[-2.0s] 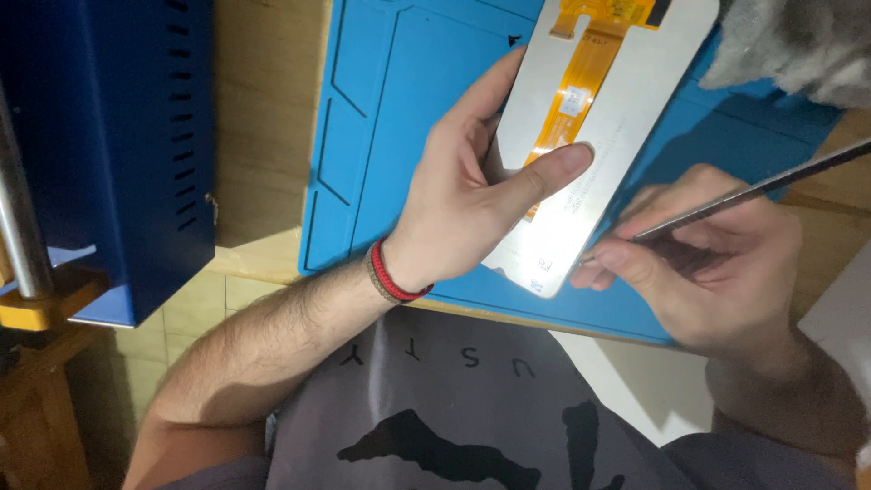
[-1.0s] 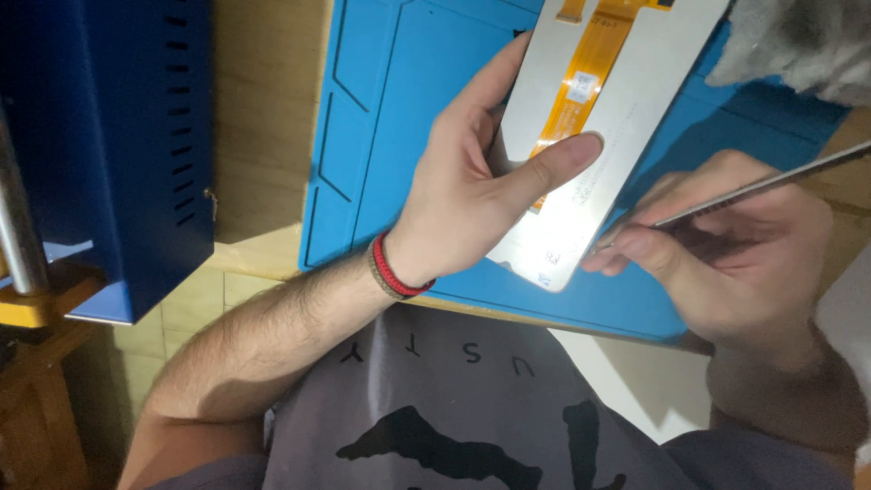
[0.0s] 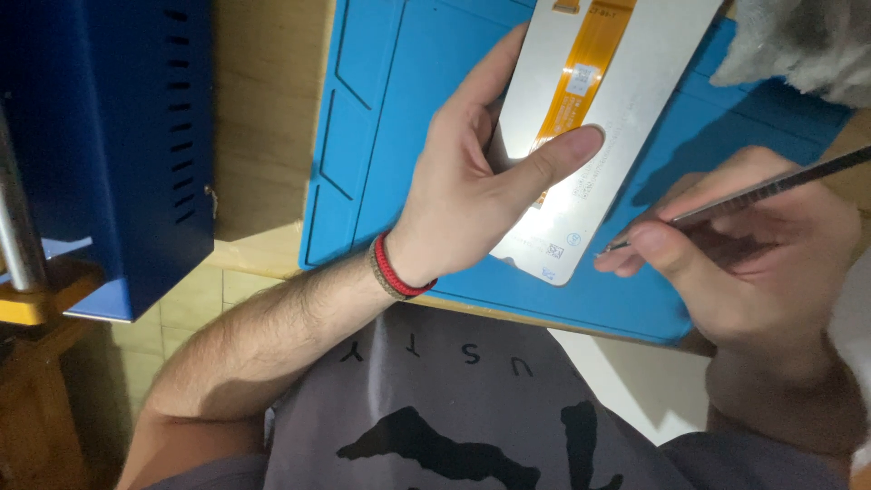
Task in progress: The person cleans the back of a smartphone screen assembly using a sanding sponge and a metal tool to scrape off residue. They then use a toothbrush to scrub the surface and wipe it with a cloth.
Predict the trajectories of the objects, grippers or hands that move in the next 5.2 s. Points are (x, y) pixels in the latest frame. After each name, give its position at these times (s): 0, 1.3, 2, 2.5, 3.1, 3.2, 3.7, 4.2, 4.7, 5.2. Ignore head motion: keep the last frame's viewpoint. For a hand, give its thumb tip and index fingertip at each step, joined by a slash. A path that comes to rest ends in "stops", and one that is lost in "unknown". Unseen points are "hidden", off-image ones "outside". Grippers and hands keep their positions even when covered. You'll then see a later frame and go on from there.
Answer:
smartphone screen assembly: (596, 116) (559, 104) (581, 117) (614, 138) (612, 134) (605, 122) (584, 104) (531, 73) (526, 77) (509, 142)
metal scraping tool: (742, 200) hidden outside (832, 184) (804, 194) (793, 190) (707, 224) (849, 145) (821, 139) outside
left hand: (595, 136)/(576, 21) (564, 121)/(548, 20) (581, 135)/(561, 18) (600, 174)/(594, 49) (602, 161)/(591, 41) (598, 154)/(579, 35) (583, 130)/(557, 19) (559, 105)/(501, 57) (562, 110)/(499, 61) (511, 224)/(466, 81)
right hand: (626, 224)/(658, 217) (666, 70)/(677, 70) (764, 100)/(767, 108) (647, 208)/(677, 196) (631, 226)/(670, 208) (610, 241)/(643, 221) (558, 281)/(574, 276) (706, 168)/(742, 147) (676, 144)/(717, 131) (852, 48)/(852, 68)

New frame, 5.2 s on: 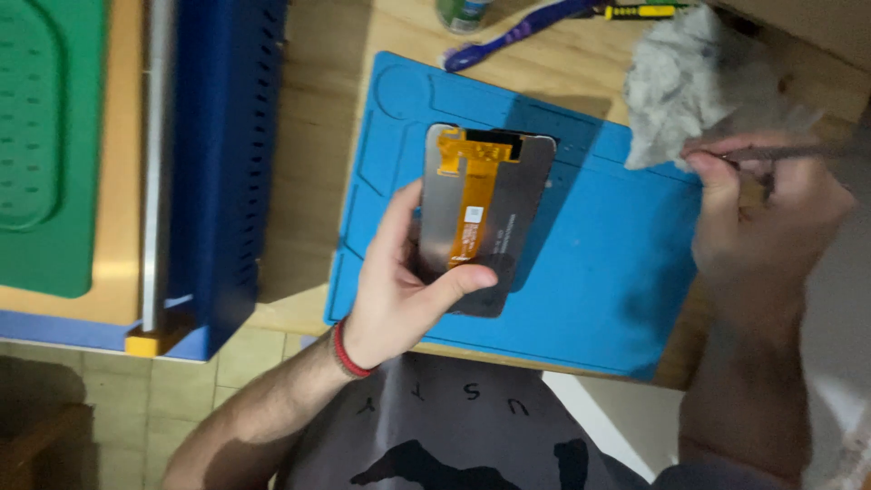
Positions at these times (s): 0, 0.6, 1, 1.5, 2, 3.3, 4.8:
smartphone screen assembly: (483, 218) (489, 225) (494, 239) (500, 240) (493, 185) (524, 230) (506, 261)
metal scraping tool: (776, 152) (632, 94) (607, 90) (594, 86) (576, 79) stops
purple toothbrush: (524, 30) (524, 30) (524, 30) (530, 56) (616, 258) (609, 300) (598, 313)
left hand: (489, 274)/(450, 178) (474, 248)/(467, 191) (482, 258)/(479, 203) (481, 270)/(480, 204) (502, 213)/(462, 139) (522, 273)/(497, 174) (521, 273)/(504, 204)
right hand: (705, 146)/(708, 158) (661, 121)/(679, 133) (653, 140)/(654, 126) (587, 51)/(553, 36) (626, 278)/(617, 247) (600, 314)/(604, 275) (572, 367)/(591, 289)

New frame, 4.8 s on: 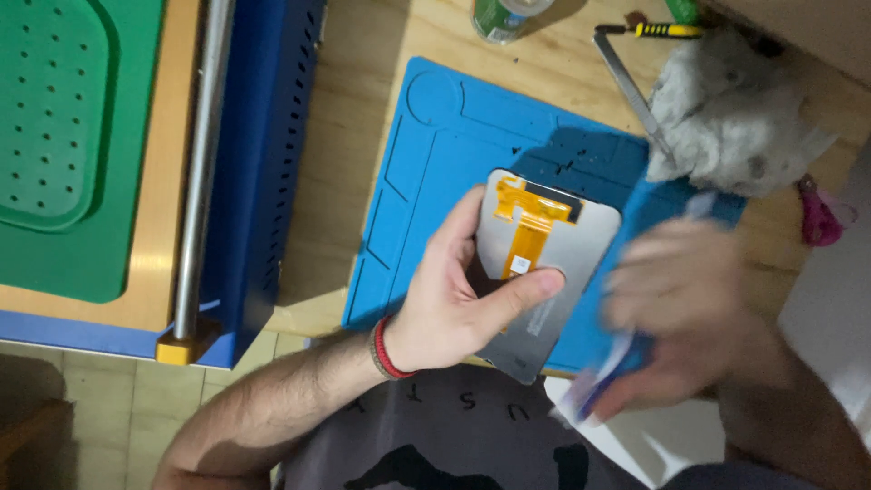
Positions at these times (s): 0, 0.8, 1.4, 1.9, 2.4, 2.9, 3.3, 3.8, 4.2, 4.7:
smartphone screen assembly: (540, 272) (543, 329) (568, 360) (583, 375) (583, 341) (532, 195) (539, 218) (566, 266) (581, 287) (555, 266)
purple toothbrush: (637, 327) (704, 285) (678, 280) (667, 212) (692, 336) (638, 333) (612, 335) (692, 285) (665, 296) (656, 287)
left hand: (557, 284)/(538, 213) (563, 348)/(524, 312) (554, 390)/(537, 351) (565, 404)/(553, 362) (579, 413)/(572, 323) (567, 253)/(541, 179) (564, 254)/(523, 173) (582, 295)/(533, 229) (585, 321)/(546, 244) (573, 286)/(545, 229)
right hand: (598, 377)/(616, 300) (694, 348)/(703, 278) (641, 364)/(695, 291) (610, 328)/(695, 252) (602, 348)/(619, 334) (574, 332)/(578, 300) (592, 384)/(616, 317) (660, 309)/(672, 256) (630, 335)/(645, 277) (638, 300)/(645, 256)

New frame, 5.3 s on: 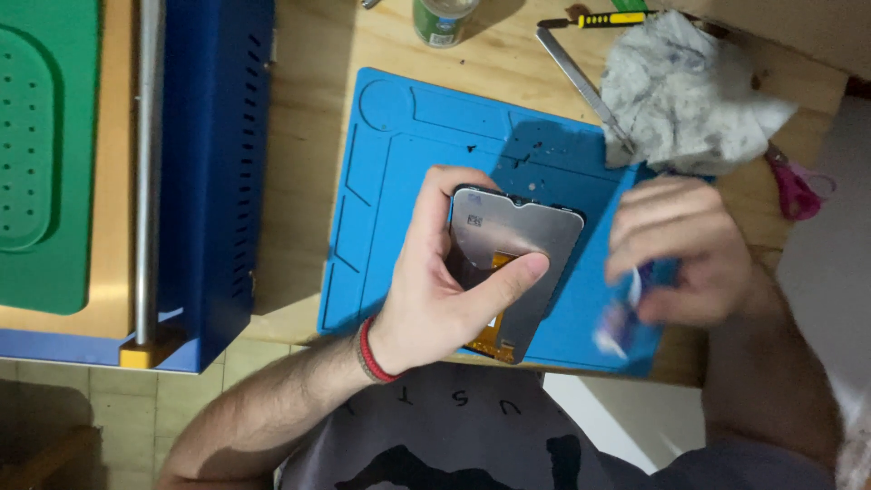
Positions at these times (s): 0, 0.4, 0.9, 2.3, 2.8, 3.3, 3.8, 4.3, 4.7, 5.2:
smartphone screen assembly: (510, 269) (530, 282) (525, 312) (552, 346) (497, 302) (497, 293) (506, 259) (474, 228) (489, 247) (628, 164)
purple toothbrush: (640, 286) (664, 232) (658, 212) (615, 279) (680, 182) (660, 186) (633, 234) (622, 233) (609, 343) (790, 247)
left hand: (541, 261)/(496, 203) (548, 261)/(524, 258) (543, 299)/(519, 300) (548, 355)/(521, 339) (518, 270)/(481, 279) (512, 232)/(505, 221) (521, 214)/(507, 197) (475, 173)/(458, 143) (459, 210)/(461, 180) (449, 331)/(415, 268)
right hand: (641, 315)/(611, 285) (603, 294)/(638, 243) (646, 281)/(641, 237) (578, 310)/(620, 271) (620, 196)/(673, 209) (600, 244)/(633, 221) (588, 313)/(619, 272) (595, 304)/(629, 268) (525, 355)/(590, 325) (664, 230)/(711, 256)

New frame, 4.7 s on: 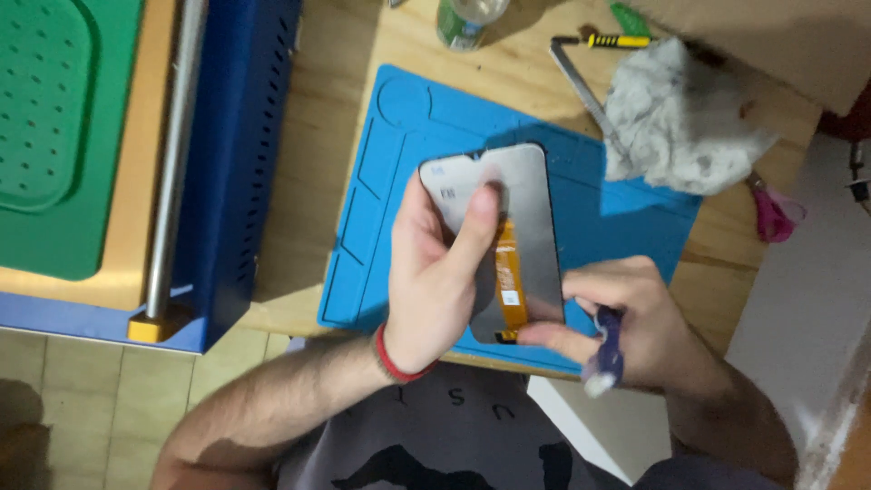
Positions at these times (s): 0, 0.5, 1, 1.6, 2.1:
smartphone screen assembly: (501, 242) (630, 174) (501, 321) (499, 311) (488, 305)
purple toothbrush: (608, 340) (776, 256) (607, 383) (583, 387) (606, 362)
left hand: (480, 202)/(480, 175) (460, 320)/(428, 259) (458, 308)/(458, 259) (481, 406)/(490, 292) (451, 332)/(455, 249)
right hand: (527, 350)/(590, 324) (662, 237)/(704, 262) (560, 356)/(543, 340) (526, 355)/(529, 336) (537, 347)/(555, 308)

